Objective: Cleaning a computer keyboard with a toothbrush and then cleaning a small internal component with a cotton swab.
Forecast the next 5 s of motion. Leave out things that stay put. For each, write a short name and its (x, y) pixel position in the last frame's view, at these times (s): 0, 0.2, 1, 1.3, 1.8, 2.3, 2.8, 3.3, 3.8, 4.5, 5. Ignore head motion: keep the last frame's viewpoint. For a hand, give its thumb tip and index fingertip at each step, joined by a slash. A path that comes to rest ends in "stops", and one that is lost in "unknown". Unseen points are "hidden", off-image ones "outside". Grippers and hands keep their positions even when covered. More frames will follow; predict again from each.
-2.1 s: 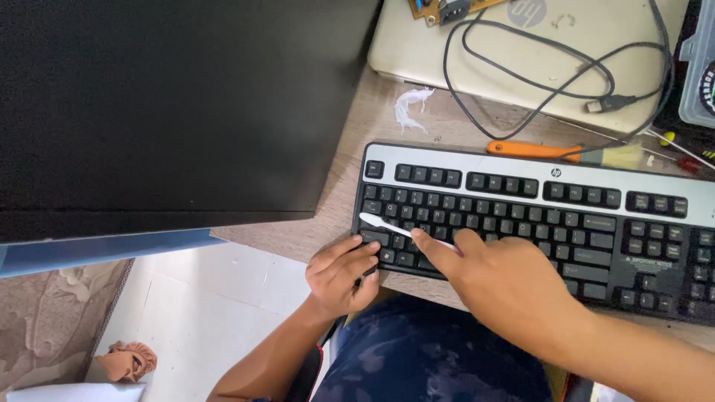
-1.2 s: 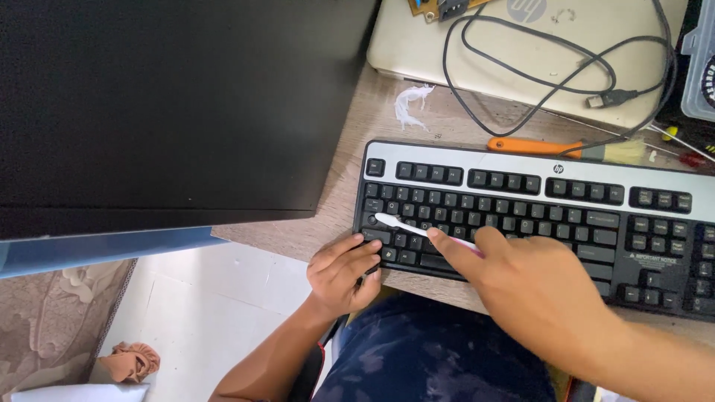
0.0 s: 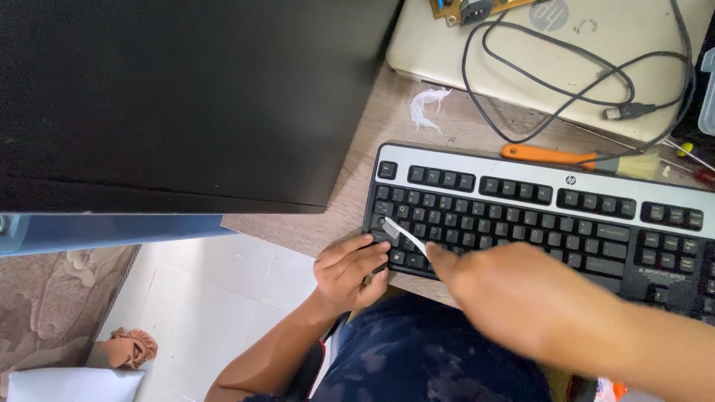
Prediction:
pink and white toothbrush: (441, 258) (451, 243) (448, 223) (445, 240) (447, 218) (439, 253) (440, 231) (450, 241) (450, 244) (679, 198) (676, 228)
small black keycap: (368, 279) (366, 281) (366, 282) (368, 282) (366, 285) (367, 284) (367, 284) (367, 281) (366, 275) (540, 257) outside
left hand: (386, 267)/(384, 259) (385, 266)/(384, 260) (385, 267)/(384, 260) (385, 267)/(384, 260) (386, 269)/(385, 262) (386, 268)/(385, 261) (386, 269)/(385, 260) (386, 266)/(385, 258) (387, 262)/(387, 252) (546, 264)/(559, 246) outside
right hand: (481, 287)/(430, 244) (479, 252)/(439, 238) (489, 249)/(440, 215) (473, 264)/(431, 234) (474, 242)/(445, 215) (473, 272)/(429, 243) (468, 249)/(428, 228) (482, 271)/(437, 235) (465, 274)/(449, 252) outside unknown

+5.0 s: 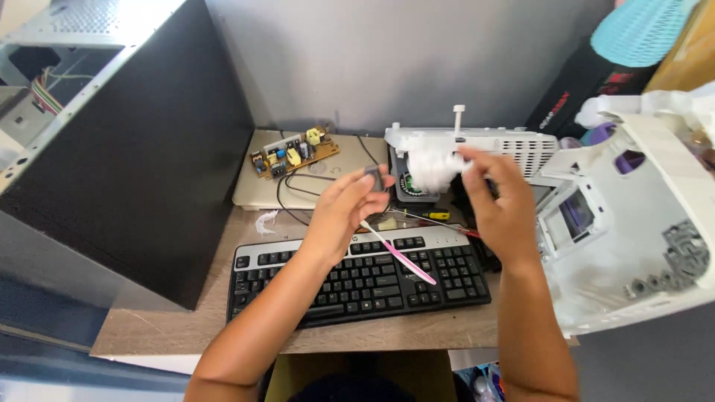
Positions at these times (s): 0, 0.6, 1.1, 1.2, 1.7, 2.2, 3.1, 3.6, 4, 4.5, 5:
small black keycap: (374, 179) hidden hidden hidden (393, 178) (377, 163) (383, 171) (384, 177) (387, 178) (384, 173) (378, 170)
crumpled white tissue: (433, 164) (403, 168) (399, 185) (398, 189) (418, 193) (425, 190) (428, 207) (410, 208) (400, 207) (393, 207) (387, 205)
left hand: (372, 179)/(383, 167) (386, 173)/(394, 160) (384, 175)/(384, 166) (384, 183)/(381, 175) (393, 187)/(393, 171) (375, 175)/(367, 151) (378, 178)/(376, 153) (388, 190)/(385, 165) (390, 192)/(387, 164) (382, 180)/(382, 162) (375, 176)/(378, 162)
right hand: (467, 170)/(462, 161) (403, 194)/(395, 168) (395, 188)/(409, 158) (392, 185)/(389, 159) (407, 172)/(405, 168) (417, 162)/(414, 159) (425, 172)/(431, 166) (413, 176)/(406, 166) (397, 183)/(401, 168) (389, 177)/(391, 169) (390, 173)/(381, 172)

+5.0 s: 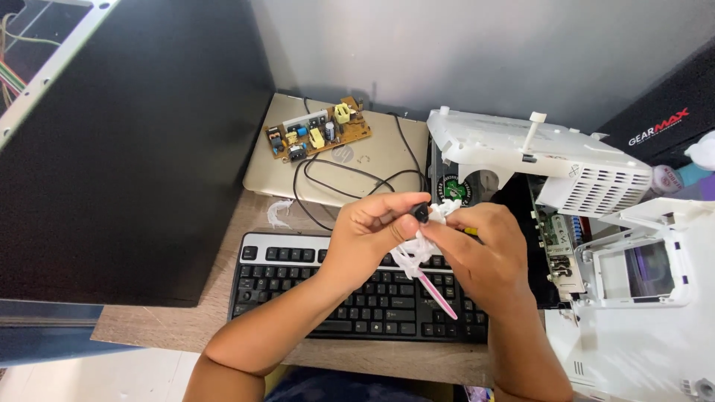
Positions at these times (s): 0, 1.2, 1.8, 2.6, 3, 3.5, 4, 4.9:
small black keycap: (421, 212) (442, 238) (428, 219) (448, 238) (446, 249) (426, 229) (441, 245) (440, 237)
crumpled white tissue: (422, 240) (433, 255) (445, 239) (446, 252) (454, 256) (447, 251) (447, 267) (450, 254)
left hand: (416, 222)/(422, 198) (438, 251)/(439, 226) (418, 215)/(425, 199) (440, 242)/(449, 227) (445, 260)/(460, 236) (424, 236)/(444, 213) (439, 260)/(443, 224) (436, 250)/(440, 219)
right hand: (437, 226)/(425, 225) (446, 236)/(449, 227) (466, 225)/(472, 217) (456, 230)/(455, 220) (459, 231)/(453, 226) (469, 242)/(477, 237) (458, 244)/(466, 241) (458, 250)/(465, 241)

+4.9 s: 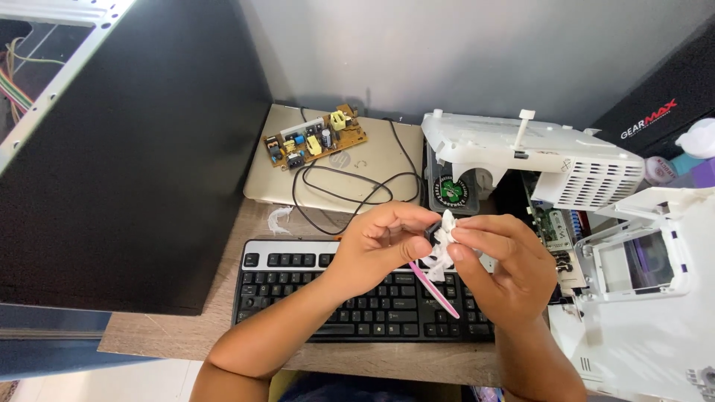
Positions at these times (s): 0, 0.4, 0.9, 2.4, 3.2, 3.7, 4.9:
crumpled white tissue: (444, 248) (441, 260) (434, 256) (431, 257) (438, 234) (428, 253) (430, 277)
left hand: (430, 245)/(433, 215) (426, 242)/(438, 220) (421, 237)/(427, 212) (424, 232)/(432, 209) (424, 229)/(428, 206) (432, 234)/(429, 207) (413, 222)/(427, 207)
right hand: (452, 244)/(457, 234) (453, 242)/(455, 229) (443, 239)/(444, 233) (440, 237)/(448, 235) (435, 233)/(438, 232) (437, 243)/(440, 234) (436, 249)/(440, 242)

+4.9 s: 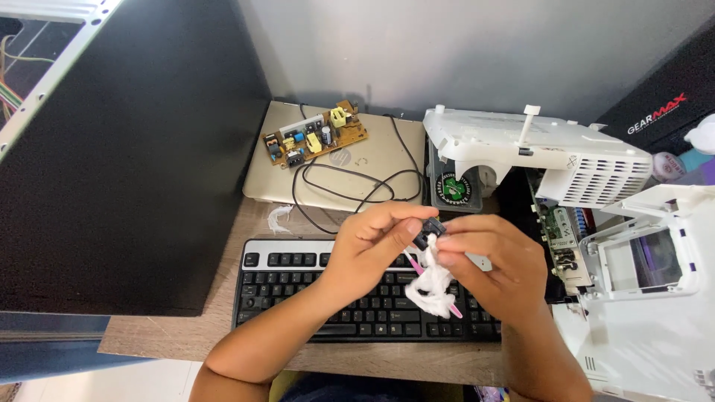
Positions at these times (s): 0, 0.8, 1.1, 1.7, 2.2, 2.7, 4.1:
small black keycap: (429, 232) (438, 229) (442, 234) (440, 239) (427, 214) (439, 234) (443, 245)
crumpled white tissue: (431, 281) (438, 256) (439, 265) (437, 264) (450, 241) (438, 257) (450, 258)
left hand: (413, 225)/(428, 209) (426, 238)/(437, 214) (430, 246)/(440, 219) (434, 251)/(433, 227) (413, 219)/(418, 195) (430, 244)/(437, 218) (440, 258)/(448, 234)
right hand: (437, 252)/(441, 246) (449, 238)/(447, 230) (452, 243)/(448, 234) (451, 234)/(443, 225) (471, 227)/(480, 213) (446, 241)/(454, 229) (450, 240)/(451, 228)

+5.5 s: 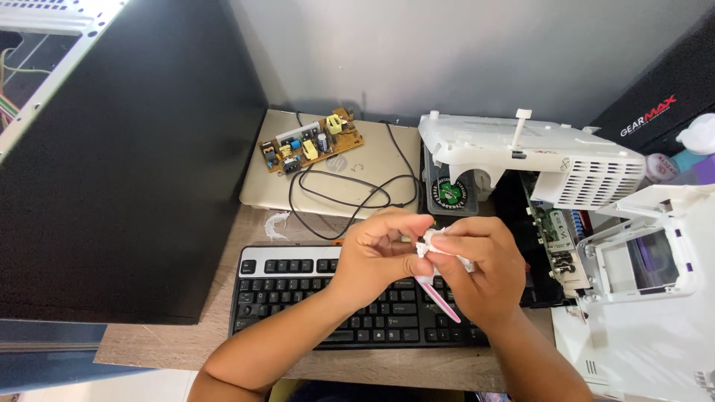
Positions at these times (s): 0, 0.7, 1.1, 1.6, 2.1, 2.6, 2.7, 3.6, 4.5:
small black keycap: (422, 239) (439, 230) (428, 228) (423, 235) (429, 245) (417, 226) (418, 230) hidden (425, 225)
crumpled white tissue: (438, 254) (438, 270) (436, 264) (428, 268) (440, 263) (421, 266) (424, 262) (448, 256) (459, 243)
left hand: (433, 267)/(425, 218) (437, 259)/(439, 216) (431, 259)/(426, 204) (423, 247)/(430, 216) (433, 269)/(431, 206) (421, 249)/(414, 225) (424, 255)/(415, 227) (423, 240)/(436, 207) (411, 223)/(413, 186)
right hand: (432, 251)/(438, 242) (437, 258)/(436, 244) (435, 250)/(438, 240) (427, 256)/(430, 242) (447, 241)/(453, 232) (428, 253)/(426, 240) (430, 250)/(425, 238) (443, 243)/(456, 239) (474, 220)/(471, 213)

